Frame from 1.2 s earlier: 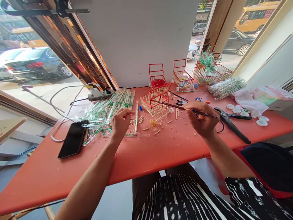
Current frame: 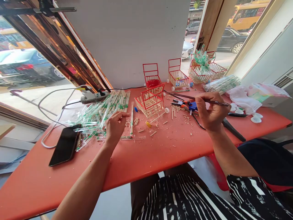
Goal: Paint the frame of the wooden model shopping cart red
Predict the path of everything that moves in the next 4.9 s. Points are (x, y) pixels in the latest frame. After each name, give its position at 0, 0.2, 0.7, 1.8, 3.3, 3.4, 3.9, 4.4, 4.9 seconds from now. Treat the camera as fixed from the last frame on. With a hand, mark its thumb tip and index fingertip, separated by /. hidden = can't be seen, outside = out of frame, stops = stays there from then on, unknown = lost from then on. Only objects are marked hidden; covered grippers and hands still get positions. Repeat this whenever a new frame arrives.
thin dark paintbrush: (198, 99) (198, 100) (198, 101) (182, 108) (194, 102) (194, 102) (192, 104) (183, 107) (177, 113)
right hand: (196, 98)/(194, 99) (196, 98)/(194, 99) (195, 99)/(193, 101) (180, 108)/(180, 109) (192, 102)/(191, 101) (192, 102)/(190, 102) (190, 104)/(188, 103) (184, 109)/(183, 108) (178, 115)/(178, 114)

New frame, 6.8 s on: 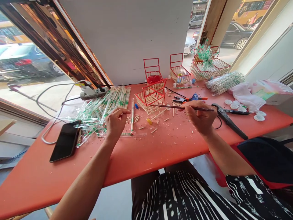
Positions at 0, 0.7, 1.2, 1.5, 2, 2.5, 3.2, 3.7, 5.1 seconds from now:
thin dark paintbrush: (182, 108) (197, 100) (198, 94) (198, 95) (198, 94) (199, 95) (196, 98) (191, 102) (191, 104)
right hand: (185, 105)/(182, 107) (199, 94)/(192, 98) (205, 87)/(199, 93) (205, 88)/(198, 94) (204, 88)/(198, 94) (204, 88)/(199, 95) (199, 91)/(193, 98) (193, 96)/(188, 102) (195, 99)/(188, 105)

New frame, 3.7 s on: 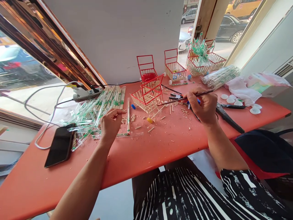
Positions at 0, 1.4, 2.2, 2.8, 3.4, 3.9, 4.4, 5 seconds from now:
thin dark paintbrush: (186, 98) (186, 101) (183, 104) (184, 102) (183, 102) (183, 100) (184, 100) (186, 100)
right hand: (188, 92)/(183, 98) (190, 95)/(184, 101) (185, 99)/(180, 105) (187, 99)/(181, 102) (186, 98)/(180, 104) (184, 95)/(181, 102) (187, 95)/(182, 101) (188, 96)/(182, 100)

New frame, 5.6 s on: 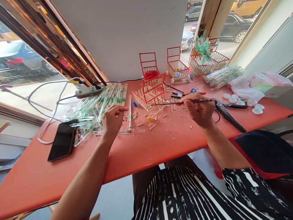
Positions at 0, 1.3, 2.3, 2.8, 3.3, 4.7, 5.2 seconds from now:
thin dark paintbrush: (183, 103) (201, 94) (163, 61) (165, 62) (164, 66) (181, 103) (185, 98)
right hand: (185, 100)/(179, 103) (207, 86)/(196, 94) (164, 57)/(163, 61) (167, 61)/(164, 64) (167, 65)/(163, 67) (185, 103)/(180, 107) (188, 98)/(181, 102)

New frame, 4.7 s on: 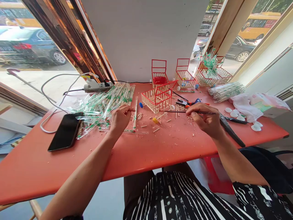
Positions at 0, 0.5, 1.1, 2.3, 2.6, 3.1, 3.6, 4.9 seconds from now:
thin dark paintbrush: (189, 112) (194, 108) (192, 111) (192, 113) (195, 108) stops
right hand: (192, 112)/(187, 116) (196, 108)/(189, 111) (193, 110)/(187, 114) (194, 113)/(190, 115) (197, 109)/(192, 111) (195, 109)/(189, 110) (197, 109)/(191, 110) (198, 108)/(193, 109)

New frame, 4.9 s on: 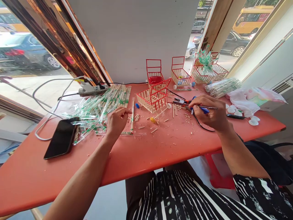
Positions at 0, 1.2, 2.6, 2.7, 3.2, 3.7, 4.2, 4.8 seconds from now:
thin dark paintbrush: (190, 105) (181, 113) (183, 112) (180, 115) (177, 116) (176, 115) (180, 117) (206, 115)
right hand: (194, 106)/(189, 108) (182, 112)/(177, 115) (182, 112)/(177, 114) (180, 114)/(175, 117) (178, 114)/(173, 117) (177, 116)/(172, 117) (181, 118)/(175, 119) (205, 112)/(201, 113)

